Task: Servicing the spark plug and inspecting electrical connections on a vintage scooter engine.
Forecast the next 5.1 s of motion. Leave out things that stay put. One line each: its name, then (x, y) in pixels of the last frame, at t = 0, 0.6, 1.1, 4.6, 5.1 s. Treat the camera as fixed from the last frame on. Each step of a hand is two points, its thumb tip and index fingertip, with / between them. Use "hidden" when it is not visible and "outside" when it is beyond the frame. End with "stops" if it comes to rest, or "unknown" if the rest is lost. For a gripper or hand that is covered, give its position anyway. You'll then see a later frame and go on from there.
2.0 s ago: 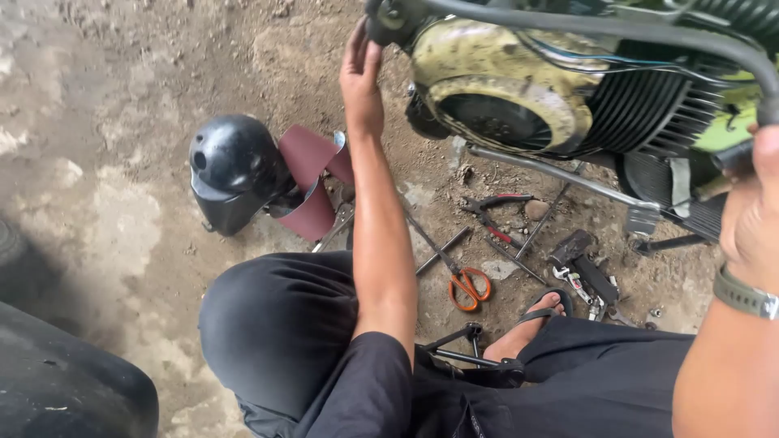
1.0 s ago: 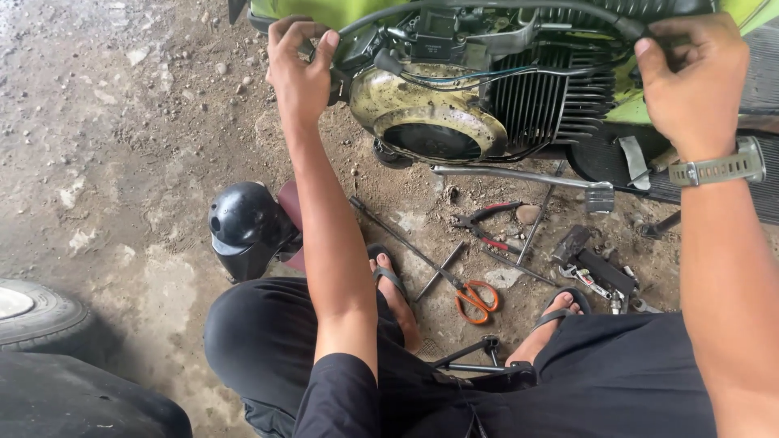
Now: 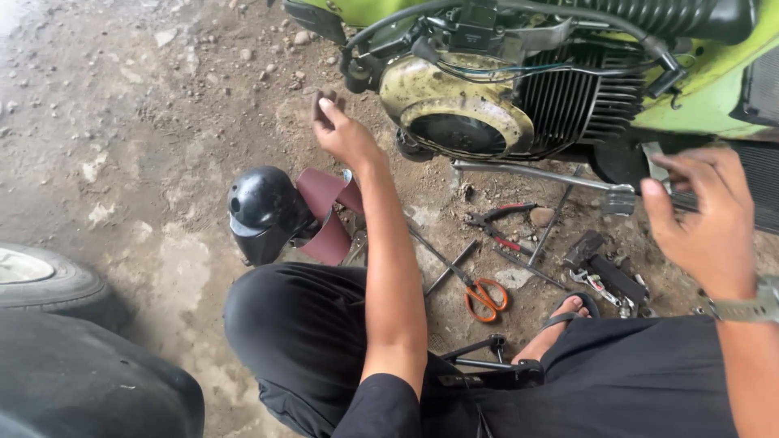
left hand: (325, 104)/(321, 93) (369, 74)/(369, 64) (359, 81)/(351, 67) outside (371, 19)/(372, 8)
right hand: (650, 181)/(658, 161) (667, 219)/(675, 193) (600, 225)/(611, 201) unknown

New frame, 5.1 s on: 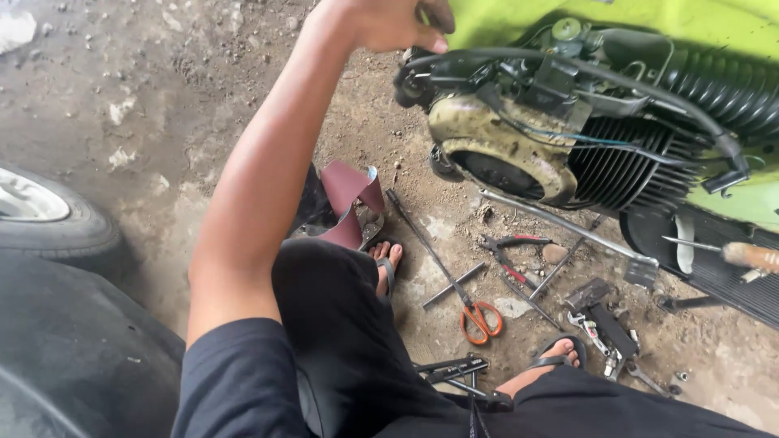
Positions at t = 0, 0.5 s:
left hand: (447, 46)/(449, 30) (441, 72)/(442, 48)

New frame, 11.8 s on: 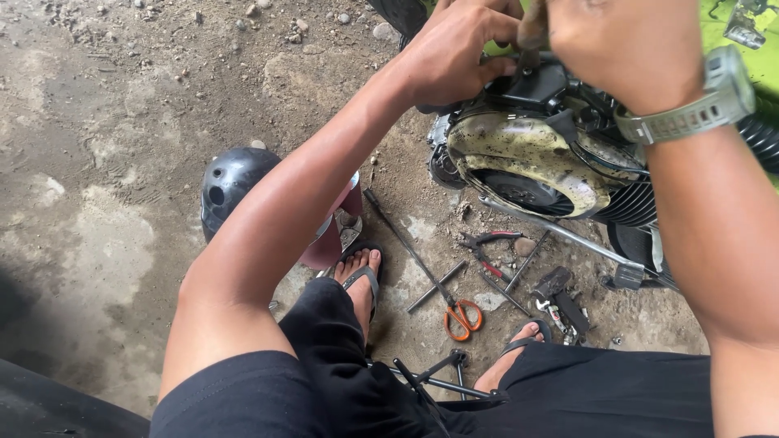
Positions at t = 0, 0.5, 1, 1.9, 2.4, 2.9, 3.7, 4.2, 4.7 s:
left hand: (517, 71)/(530, 56) (533, 74)/(519, 45) (531, 78)/(544, 48) (524, 61)/(532, 54) (544, 64)/(527, 59) (519, 72)/(529, 60) (546, 77)/(537, 44) (540, 84)/(528, 54) (529, 82)/(529, 54)

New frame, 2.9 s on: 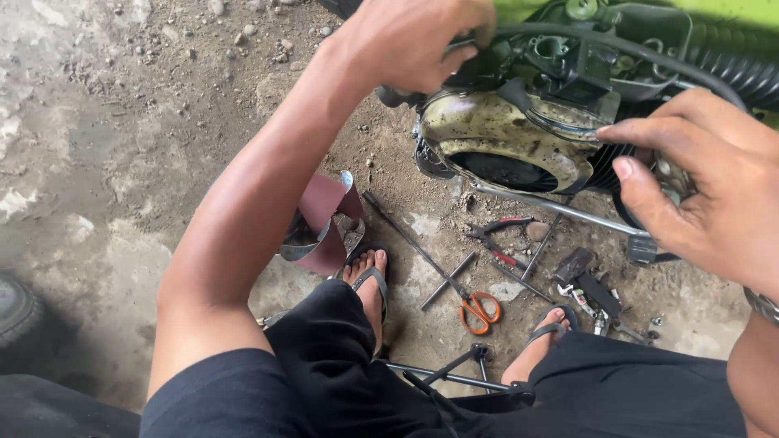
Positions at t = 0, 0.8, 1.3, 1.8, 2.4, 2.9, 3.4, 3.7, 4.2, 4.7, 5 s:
left hand: (468, 53)/(476, 39) (496, 53)/(484, 22) (487, 61)/(470, 33) (479, 61)/(474, 33) (503, 33)/(476, 45) (472, 27)/(481, 30) (481, 59)/(487, 28) (496, 49)/(474, 45) (468, 43)/(481, 33) (483, 42)/(473, 30) (487, 18)/(450, 37)
right hand: (620, 161)/(610, 128) (550, 84)/(540, 55) (519, 68)/(513, 36) (512, 85)/(520, 41) (506, 89)/(516, 43) (512, 85)/(523, 40) (511, 82)/(518, 35) (511, 74)/(513, 37) (530, 65)/(529, 31) (519, 85)/(517, 37) (517, 87)/(512, 42)

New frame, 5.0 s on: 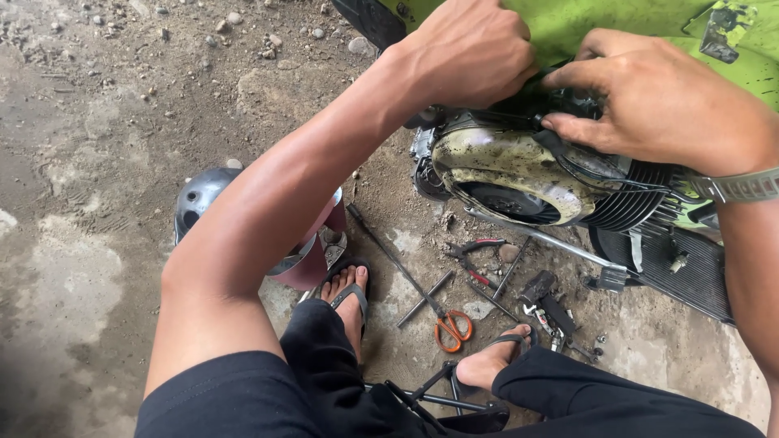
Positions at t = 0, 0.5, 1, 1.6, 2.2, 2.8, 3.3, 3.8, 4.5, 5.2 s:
black spark plug cable with cap: hidden (520, 78) (520, 78) (518, 62) (527, 49) (531, 47) (542, 50) stops
wooden-handled screwdriver: hidden (494, 72) (447, 100) hidden hidden hidden hidden hidden hidden hidden
black junction box cover: (517, 106) (508, 104) (509, 103) (503, 81) (509, 66) (508, 60) (514, 56) (512, 50) stops
left hand: (526, 58)/(485, 69) (503, 47)/(466, 49) (473, 140)/(448, 132) (477, 149)/(451, 141) (484, 141)/(466, 134) (476, 152)/(459, 138) (465, 160)/(446, 147) (459, 157)/(445, 146) (466, 151)/(444, 144) (452, 129)/(432, 128)
right hand: (552, 128)/(549, 85) (542, 136)/(545, 82) (539, 131)/(548, 94) (545, 98)/(543, 66) (560, 68)/(553, 60) (562, 71)/(555, 60) (563, 77)/(555, 65) (566, 79)/(556, 64) (569, 91)/(556, 66) (570, 91)/(559, 68)

